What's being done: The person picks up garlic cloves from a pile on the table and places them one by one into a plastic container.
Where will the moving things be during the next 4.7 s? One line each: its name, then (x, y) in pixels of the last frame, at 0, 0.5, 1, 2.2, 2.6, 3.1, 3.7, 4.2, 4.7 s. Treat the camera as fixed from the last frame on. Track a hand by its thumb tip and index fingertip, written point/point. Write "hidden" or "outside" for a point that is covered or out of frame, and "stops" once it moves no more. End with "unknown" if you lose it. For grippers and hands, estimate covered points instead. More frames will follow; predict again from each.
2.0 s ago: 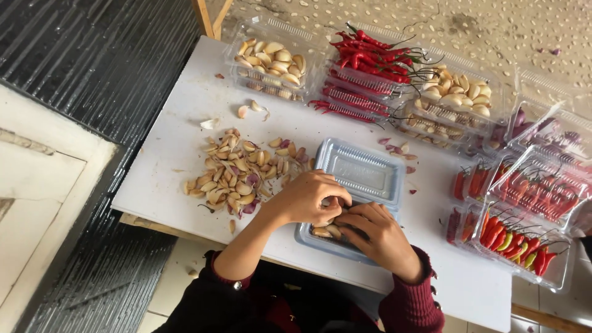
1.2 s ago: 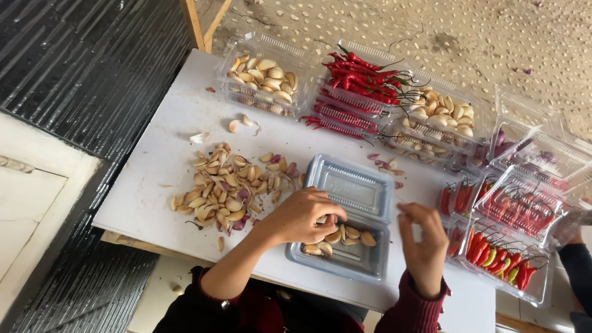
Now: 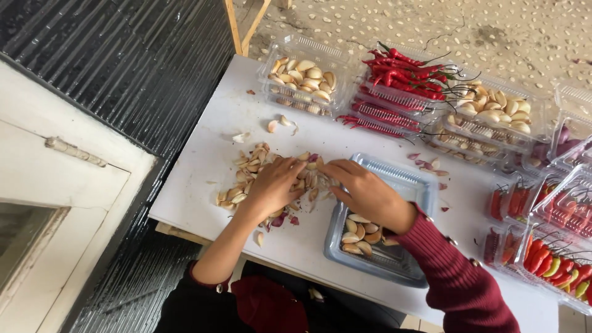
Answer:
small bunch of garlic cloves: hidden hidden hidden hidden hidden hidden hidden (343, 184) (397, 217)
left hand: (299, 193)/(305, 166) (294, 183)/(301, 166) (286, 154)/(289, 149) (275, 175)/(281, 151) (281, 167)/(287, 152) (277, 158)/(284, 156) (285, 178)/(285, 172) (281, 154)/(282, 148) (279, 152)/(280, 152)
right hand: (334, 187)/(322, 170) (319, 174)/(307, 166) (305, 185)/(300, 166) (291, 184)/(273, 162) (287, 172)/(273, 159) (302, 156)/(293, 156) (300, 176)/(308, 179) (344, 187)/(333, 181) (396, 222)/(387, 210)

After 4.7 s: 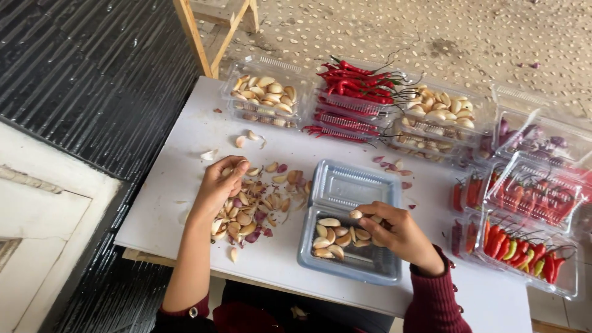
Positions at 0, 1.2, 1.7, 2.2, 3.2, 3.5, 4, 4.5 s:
small bunch of garlic cloves: (363, 216) (368, 222) (366, 223) (370, 225) (361, 240) (370, 238) (387, 236) (387, 244)
handful of garlic cloves: (228, 172) (228, 170) (230, 171) (236, 174) hidden hidden (364, 230) (363, 232)
left hand: (246, 165)/(248, 165) (243, 161)/(244, 163) (246, 162)/(246, 164) (253, 167)/(251, 164) (272, 176)/(275, 159) (323, 210)/(336, 184) (362, 239)/(367, 234) (359, 241)/(367, 232)
right hand: (362, 222)/(353, 210) (366, 228)/(360, 217) (366, 230)/(358, 218) (369, 232)/(365, 220) (362, 247)/(366, 240) (363, 246)/(359, 236) (385, 250)/(377, 233) (379, 252)/(375, 233)

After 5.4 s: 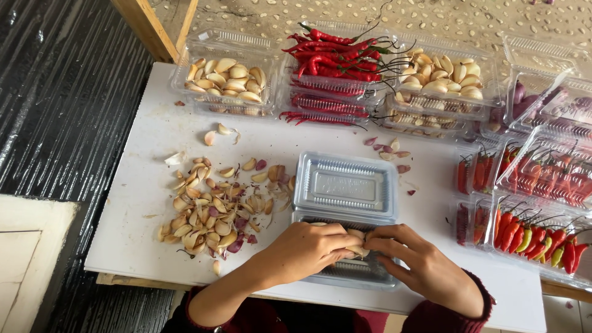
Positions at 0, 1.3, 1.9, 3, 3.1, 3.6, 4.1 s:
handful of garlic cloves: (356, 243) (346, 249) (349, 245) (362, 251) (364, 253) (365, 260) (362, 261)
left hand: (347, 253)/(361, 243) (344, 250)/(359, 242) (346, 260)/(369, 217) (360, 260)/(371, 221) (362, 262)/(374, 223) (351, 268)/(362, 256) (354, 272)/(361, 260)
right hand: (379, 260)/(363, 246) (368, 259)/(360, 244) (365, 247)/(360, 229) (371, 273)/(368, 239) (368, 268)/(366, 241) (383, 272)/(374, 256) (377, 274)/(370, 268)

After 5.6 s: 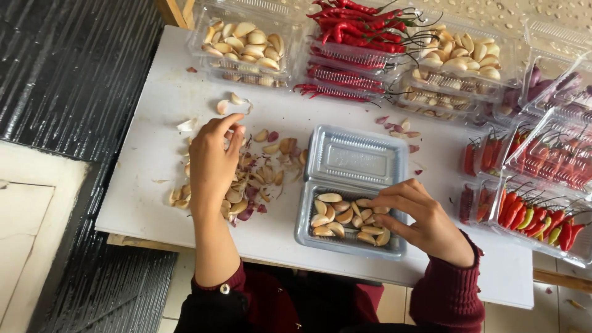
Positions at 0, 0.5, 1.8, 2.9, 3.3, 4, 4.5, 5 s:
pale garlic clove: hidden hidden (277, 143) (357, 208) hidden hidden hidden hidden
left hand: (243, 129)/(242, 117) (240, 151)/(248, 135) (264, 150)/(267, 146) (325, 173)/(331, 160) (343, 210)/(352, 202) (353, 210)/(362, 203) (345, 235)/(361, 225) (345, 238)/(359, 226)
right hand: (376, 219)/(368, 206) (308, 176)/(303, 170) (281, 147)/(279, 139) (371, 234)/(346, 219) (363, 236)/(354, 232) (368, 229)/(362, 221) (385, 216)/(371, 204) (385, 216)/(364, 203)

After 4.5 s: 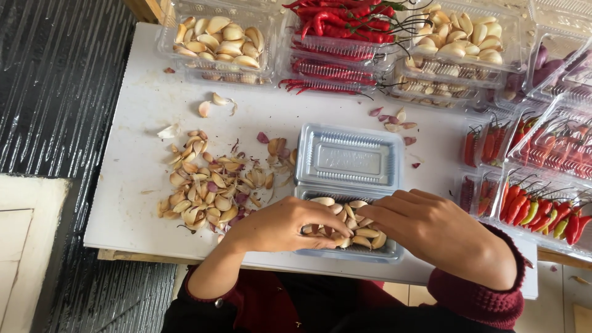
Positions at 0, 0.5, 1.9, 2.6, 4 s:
left hand: (333, 248)/(350, 236) (336, 247)/(349, 234) (328, 192)/(344, 184) (309, 164)/(302, 129) (324, 174)/(327, 168)
right hand: (375, 226)/(360, 213) (377, 222)/(353, 210) (380, 167)/(390, 137) (388, 161)/(395, 135) (413, 163)/(395, 172)

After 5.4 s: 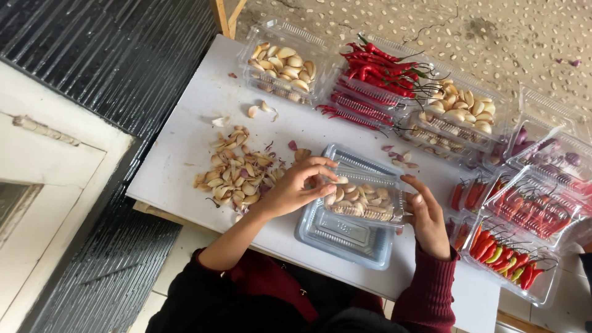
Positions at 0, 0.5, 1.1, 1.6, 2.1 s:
clear plastic clamshell container: (363, 197) (362, 205) (373, 199) (375, 200) (361, 186)
left hand: (332, 189)/(335, 179) (301, 112)/(310, 102) (261, 12)/(265, 15) (255, 27)/(260, 23) (254, 45)/(259, 40)
right hand: (416, 197)/(404, 180) (390, 208)/(402, 178) (407, 205)/(414, 176) (408, 205)/(415, 176) (402, 186)/(406, 155)

